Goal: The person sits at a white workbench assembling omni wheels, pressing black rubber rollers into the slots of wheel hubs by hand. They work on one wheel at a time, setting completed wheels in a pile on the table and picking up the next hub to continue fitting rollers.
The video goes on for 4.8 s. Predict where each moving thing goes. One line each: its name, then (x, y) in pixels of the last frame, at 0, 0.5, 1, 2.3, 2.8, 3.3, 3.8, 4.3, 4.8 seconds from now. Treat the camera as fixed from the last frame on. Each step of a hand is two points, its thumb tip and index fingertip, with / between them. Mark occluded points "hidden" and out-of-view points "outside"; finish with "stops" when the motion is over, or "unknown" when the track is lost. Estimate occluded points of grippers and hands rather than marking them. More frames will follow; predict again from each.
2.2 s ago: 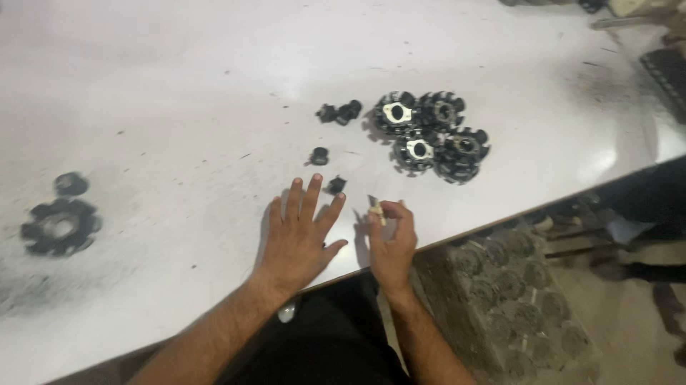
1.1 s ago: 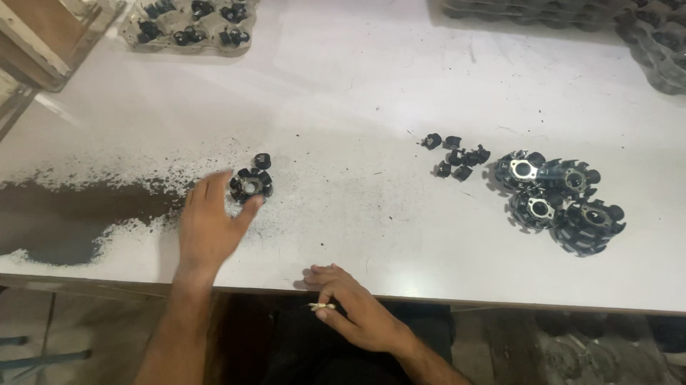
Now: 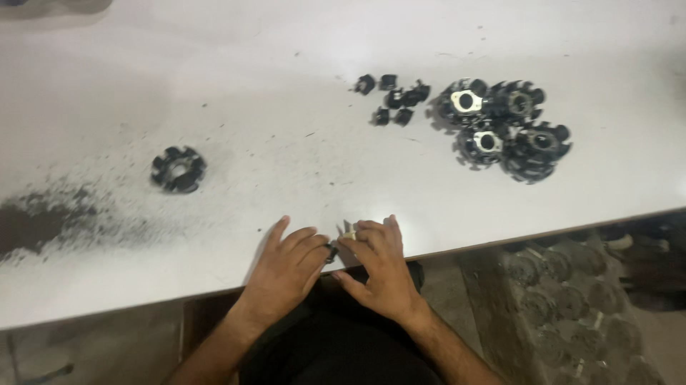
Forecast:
small blade with taped handle: (349, 232) (350, 238) (342, 276) (340, 275) (353, 237) (339, 238) (336, 240) (334, 240) (341, 242)
left hand: (320, 269)/(326, 252) (317, 273)/(317, 264) (322, 273)/(321, 266) (321, 272)/(322, 265) (310, 266)/(305, 250) (311, 266)/(308, 258) (311, 267)/(310, 264) (298, 262)/(294, 259) (309, 257)/(308, 253)
right hand: (339, 277)/(342, 245) (336, 272)/(340, 248) (337, 281)/(339, 271) (336, 281)/(334, 276) (346, 267)/(345, 249) (329, 272)/(332, 250) (325, 272)/(331, 251) (324, 274)/(327, 255) (336, 264)/(334, 253)

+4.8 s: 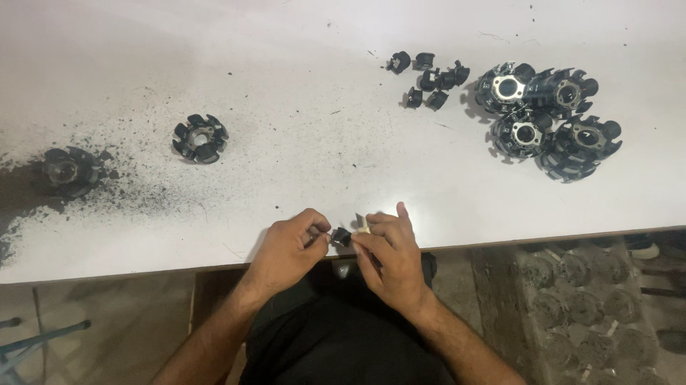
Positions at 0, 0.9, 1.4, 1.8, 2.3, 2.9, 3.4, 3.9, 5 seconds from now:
small blade with taped handle: (361, 225) (349, 262) (352, 259) (354, 258) (357, 260) (361, 259) (364, 258) (367, 254) (410, 191)
small black roller piece: (340, 237) (340, 238) (341, 237) (341, 237) (343, 236) (346, 237) (348, 236) (348, 236) (440, 107)
left hand: (327, 236)/(326, 232) (329, 244)/(326, 246) (327, 245)/(326, 246) (329, 246)/(328, 247) (332, 247)/(332, 248) (335, 247)/(336, 247) (337, 247)/(338, 247) (337, 248)/(338, 249) (229, 154)/(169, 113)
right hand: (354, 246)/(353, 235) (343, 267)/(344, 255) (347, 262)/(345, 252) (349, 262)/(350, 253) (351, 263)/(351, 254) (355, 261)/(352, 250) (361, 261)/(360, 251) (362, 256)/(360, 246) (412, 198)/(419, 188)

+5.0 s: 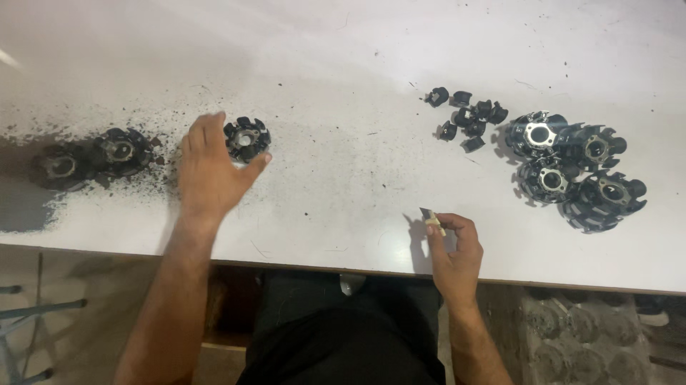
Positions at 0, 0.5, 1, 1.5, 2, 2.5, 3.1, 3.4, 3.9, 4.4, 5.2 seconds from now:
small blade with taped handle: (432, 219) (435, 226) (399, 255) (373, 255) (372, 253) (370, 256) (377, 248) (375, 240) (370, 258) (369, 262) (423, 236)
black slotted wheel hub: (247, 139) (290, 186) (351, 240) (350, 243) (350, 243) (349, 245) (349, 244) (348, 245) (351, 249) (352, 252) (401, 231)
left hand: (267, 159)/(222, 114) (313, 211)/(298, 144) (361, 264)/(362, 239) (349, 248)/(348, 238) (352, 244)/(347, 243) (350, 245)/(346, 246) (343, 236)/(343, 225) (346, 247)/(350, 232) (343, 245)/(341, 234) (343, 249)/(343, 237) (264, 202)/(241, 178)
right hand: (433, 226)/(442, 218) (433, 234)/(441, 224) (397, 261)/(405, 250) (366, 257)/(370, 246) (366, 254)/(369, 244) (365, 257)/(367, 247) (373, 246)/(375, 240) (369, 245)/(372, 238) (361, 259)/(364, 249) (362, 262)/(366, 254) (413, 233)/(421, 225)

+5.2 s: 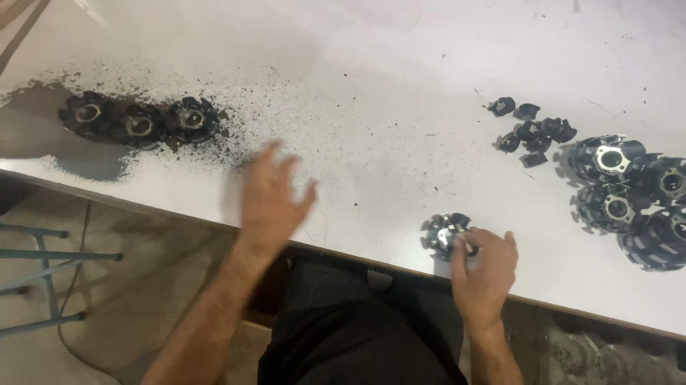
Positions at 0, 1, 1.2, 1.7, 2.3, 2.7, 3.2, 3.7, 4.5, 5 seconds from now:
small blade with taped handle: (467, 245) (472, 259) (442, 245) (426, 246) (421, 259) (418, 256) (420, 259) (431, 252) (418, 257) (417, 260)
black slotted wheel hub: (448, 236) (595, 219) stops
black slotted wheel hub: (193, 119) (401, 237) (401, 237) (398, 240) (401, 243) (401, 242) (400, 242) (404, 243) (403, 246) (402, 249)
left hand: (314, 187)/(295, 161) (413, 269)/(402, 206) (407, 257)/(415, 234) (394, 245)/(390, 233) (396, 246)/(398, 237) (402, 244)/(395, 242) (397, 245)/(392, 244) (396, 237)/(397, 222) (393, 236)/(392, 227) (392, 249)/(394, 233)
right hand: (456, 240)/(468, 234) (470, 264)/(481, 261) (441, 252)/(448, 245) (418, 243)/(425, 237) (412, 258)/(419, 250) (413, 258)/(418, 249) (413, 260)/(419, 249) (425, 248)/(432, 243) (410, 258)/(416, 249) (409, 259)/(414, 252)

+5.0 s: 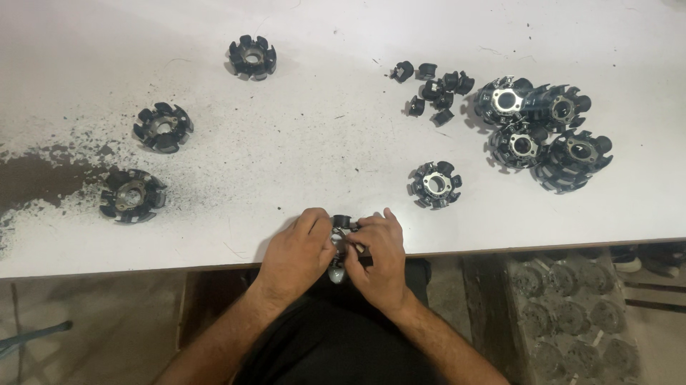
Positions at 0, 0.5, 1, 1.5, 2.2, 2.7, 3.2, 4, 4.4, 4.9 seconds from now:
small blade with taped handle: (355, 245) (350, 247) (420, 214) (433, 197) (360, 224) (356, 235) (355, 238) (355, 238) (355, 235) (358, 227)
black slotted wheel hub: (336, 240) (336, 240) (400, 212) (418, 196) (425, 195) stops
black slotted wheel hub: (133, 196) (133, 196) (135, 192) (319, 231) (328, 227) stops
left hand: (329, 241)/(327, 225) (326, 238)/(327, 224) (157, 181)/(76, 155) (332, 261)/(336, 192) (290, 250)/(286, 233) (333, 227)/(329, 217) (332, 232)/(330, 223) (335, 231)/(330, 230) (331, 227)/(324, 226) (325, 219)/(323, 210)
right hand: (348, 246)/(350, 238) (343, 249)/(344, 240) (412, 214)/(418, 206) (429, 201)/(439, 194) (355, 224)/(361, 216) (352, 238)/(357, 226) (351, 238)/(351, 229) (352, 242)/(351, 230) (350, 241)/(351, 229) (353, 227)/(354, 220)

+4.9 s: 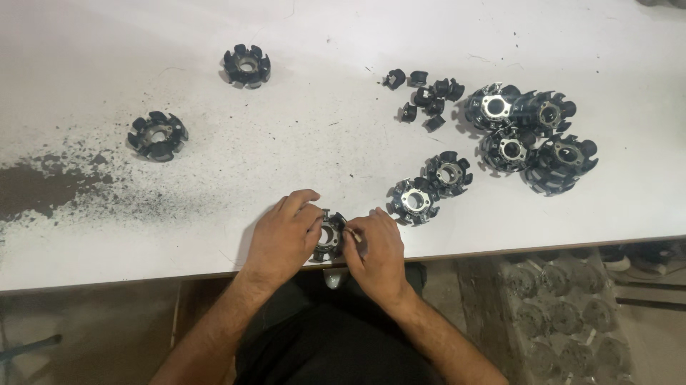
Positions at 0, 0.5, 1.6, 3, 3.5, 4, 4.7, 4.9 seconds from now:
small blade with taped handle: (353, 232) (350, 236) hidden (380, 223) (357, 223) (335, 235) stops
black slotted wheel hub: (324, 235) (325, 237) (327, 241) (382, 193) stops
black slotted wheel hub: (247, 66) (247, 66) (247, 66) (311, 229) stops
left hand: (320, 225)/(317, 216) (318, 226)/(316, 214) (323, 248)/(321, 234) (320, 265)/(306, 179) (326, 243)/(321, 222) (308, 230)/(304, 221) (312, 229)/(307, 228) (312, 229)/(307, 227)
right hand: (347, 232)/(349, 226) (345, 238)/(345, 227) (336, 252)/(334, 241) (375, 226)/(379, 218) (356, 228)/(359, 218) (329, 238)/(328, 226) stops

